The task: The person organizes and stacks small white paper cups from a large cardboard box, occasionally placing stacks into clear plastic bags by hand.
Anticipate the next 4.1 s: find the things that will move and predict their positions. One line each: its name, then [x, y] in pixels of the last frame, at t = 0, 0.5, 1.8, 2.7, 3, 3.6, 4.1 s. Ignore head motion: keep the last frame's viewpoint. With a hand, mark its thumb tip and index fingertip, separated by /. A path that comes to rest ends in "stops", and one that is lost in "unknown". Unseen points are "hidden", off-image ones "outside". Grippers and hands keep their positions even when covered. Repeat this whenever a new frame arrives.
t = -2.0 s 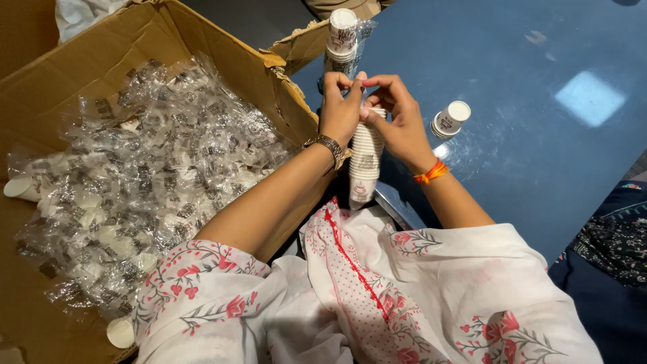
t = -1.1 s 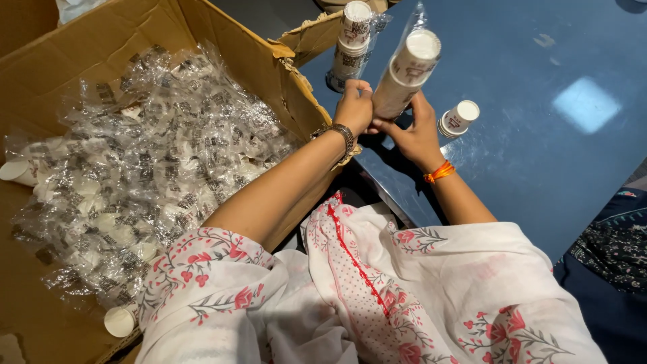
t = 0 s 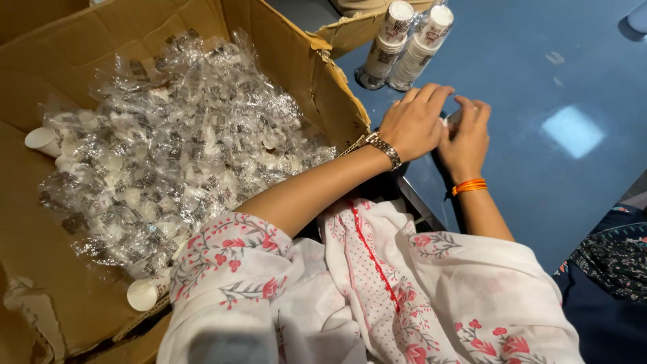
upside-down stack of paper cups: [452, 123] [402, 127] [392, 123] [436, 89] [399, 118] [394, 117] [393, 126]
white paper cup: hidden hidden hidden [392, 121] [372, 89] [396, 111] hidden
left hand: [440, 123]/[450, 90] [272, 161]/[257, 121] [280, 167]/[277, 139] [401, 99]/[400, 90] [395, 94]/[375, 73] [398, 129]/[389, 81] [297, 95]/[287, 81]
right hand: [441, 125]/[460, 98] [388, 140]/[411, 96] [387, 134]/[402, 98] [425, 98]/[480, 68] [388, 126]/[412, 86] [383, 140]/[395, 105] [382, 140]/[395, 112]

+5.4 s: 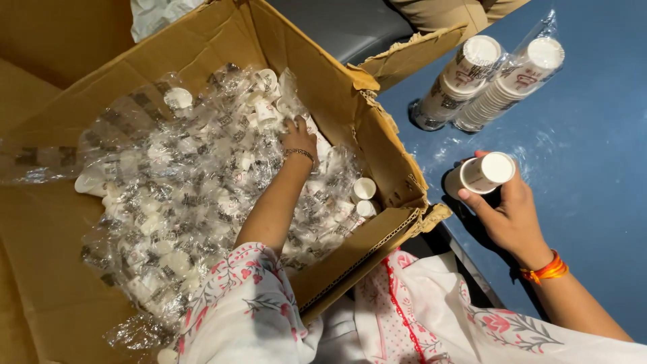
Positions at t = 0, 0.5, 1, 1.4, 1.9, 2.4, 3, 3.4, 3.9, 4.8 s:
short stack of nested paper cups: hidden hidden hidden [317, 133] [379, 106] [442, 158] [503, 126] [519, 114] [505, 116] [508, 183]
few loose white paper cups: hidden hidden hidden hidden [374, 177] [427, 223] [433, 223] [430, 217] [434, 220] [508, 176]
left hand: [311, 154]/[308, 137] [324, 144]/[325, 135] [325, 153]/[325, 142] [317, 146]/[313, 126] [396, 145]/[386, 115] [453, 190]/[453, 165] [451, 180]/[459, 170] [445, 174]/[452, 164] [446, 176]/[454, 168] [510, 100]/[538, 125]
right hand: [462, 191]/[479, 156] [466, 190]/[482, 156] [468, 191]/[485, 157] [470, 189]/[490, 155] [507, 183]/[543, 135] [460, 206]/[472, 140] [521, 156]/[595, 113] [521, 147]/[594, 106] [504, 148]/[563, 107] [518, 197]/[586, 159]

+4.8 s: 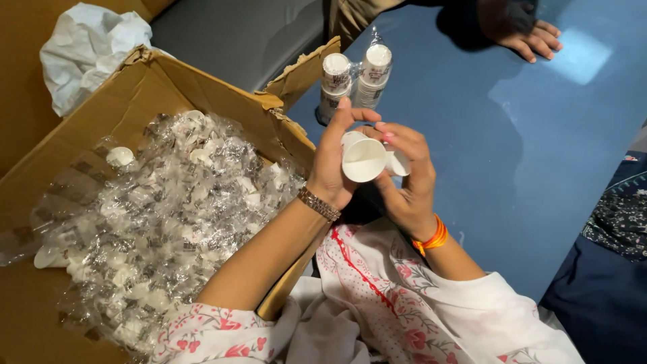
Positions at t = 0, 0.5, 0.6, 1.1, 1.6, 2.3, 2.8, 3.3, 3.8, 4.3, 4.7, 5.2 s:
short stack of nested paper cups: [396, 161] [462, 150] [456, 149] [393, 147] stops
short stack of nested paper cups: hidden hidden hidden hidden hidden hidden [202, 194] [176, 190] [124, 182] [118, 178] [119, 170] [215, 162]
left hand: [341, 102]/[372, 115] [424, 159]/[413, 109] [413, 169]/[409, 110] [251, 194]/[231, 159] [265, 254]/[253, 240] [235, 218]/[226, 191] [220, 201]/[210, 185] [214, 201]/[206, 201] [210, 164]/[224, 158] [211, 191]/[212, 187] [214, 177]/[214, 176] [240, 160]/[226, 163]
right hand: [367, 172]/[392, 134] [450, 151]/[474, 128] [446, 150]/[468, 127] [368, 155]/[383, 132] [222, 203]/[211, 192] [227, 186]/[227, 173] [229, 188]/[231, 175] [228, 191]/[223, 180] [182, 199]/[158, 165] [209, 175]/[197, 153] [207, 178]/[194, 158] [261, 164]/[264, 126]

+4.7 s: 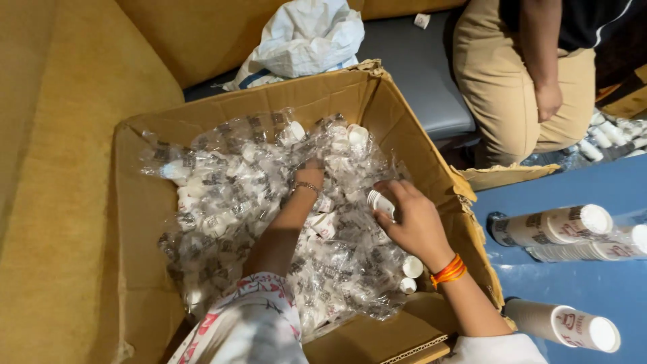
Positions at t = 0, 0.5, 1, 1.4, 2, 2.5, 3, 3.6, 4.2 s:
upside-down stack of paper cups: [559, 324] [559, 324] [559, 324] [551, 327] [615, 361] outside outside stops
short stack of nested paper cups: [381, 203] [524, 299] outside outside outside outside outside stops
squashed white paper cup: hidden [378, 194] [541, 278] outside outside outside hidden hidden hidden
clear plastic bag: hidden hidden hidden hidden hidden hidden hidden [478, 288] outside
left hand: [320, 168]/[319, 167] [394, 201]/[373, 189] [553, 298]/[561, 258] outside outside/[640, 325] outside [363, 228]/[370, 196] [461, 264]/[457, 253] outside
right hand: [377, 213]/[380, 186] [446, 244]/[492, 224] outside [554, 324]/[588, 306] [552, 328]/[594, 306] [557, 334]/[588, 316] outside [569, 356]/[597, 347] outside

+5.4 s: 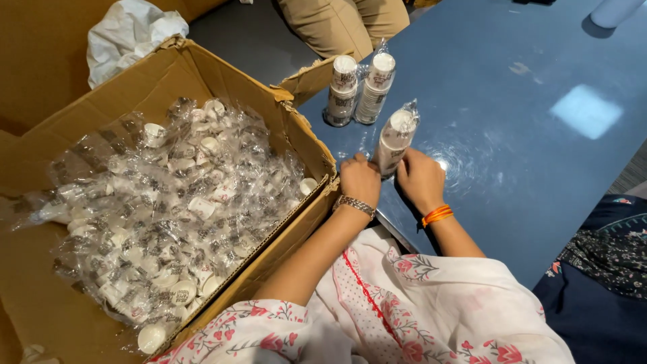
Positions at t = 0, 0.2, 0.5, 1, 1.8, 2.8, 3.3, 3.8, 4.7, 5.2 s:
upside-down stack of paper cups: [394, 143] [388, 122] [372, 196] [417, 226] [397, 215] [368, 122] [356, 126] stops
clear plastic bag: [395, 139] [386, 120] [373, 198] [419, 225] [399, 216] [370, 119] [356, 125] stops
left hand: [367, 172]/[364, 171] [387, 159]/[387, 161] [371, 137]/[374, 140] [393, 174]/[389, 173] [395, 152]/[390, 165] [223, 161]/[220, 160] [276, 247]/[272, 239] [196, 163]/[196, 151] [223, 198]/[218, 186] [218, 173]/[191, 139]
right hand: [399, 159]/[402, 158] [426, 135]/[423, 144] [417, 148]/[414, 154] [404, 153]/[403, 156] [401, 162]/[399, 167] [350, 155]/[385, 125] [230, 186]/[224, 170] [242, 174]/[232, 161] [238, 173]/[229, 161] [204, 151]/[199, 134]

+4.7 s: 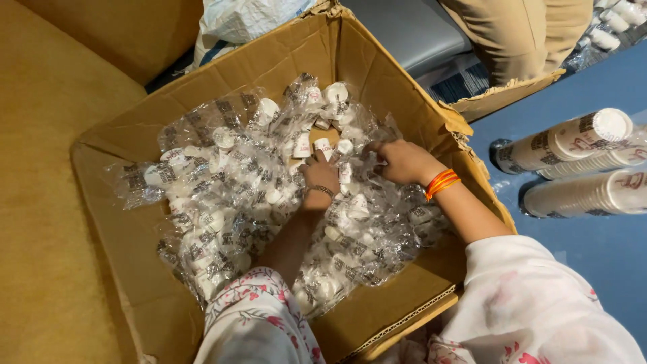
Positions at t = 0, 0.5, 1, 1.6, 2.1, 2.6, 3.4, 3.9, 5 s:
stack of nested white paper cups: hidden [354, 149] [362, 148] [382, 129] [379, 133] [396, 110] [364, 140] [514, 236] hidden
small bunch of printed paper cups: hidden hidden hidden hidden hidden [348, 145] [411, 149] [477, 154] outside
left hand: [333, 178]/[329, 162] [363, 168]/[348, 121] [387, 164]/[335, 109] [336, 155]/[338, 137] [350, 157]/[343, 135] [351, 159]/[354, 142] [342, 127]/[361, 124] [458, 158]/[474, 132] [605, 267]/[612, 248]
right hand: [377, 170]/[368, 150] [367, 146]/[362, 120] [362, 171]/[367, 151] [373, 148]/[387, 122] [372, 152]/[382, 123] [384, 130]/[398, 106] [373, 154]/[383, 122] [509, 260]/[524, 213] outside

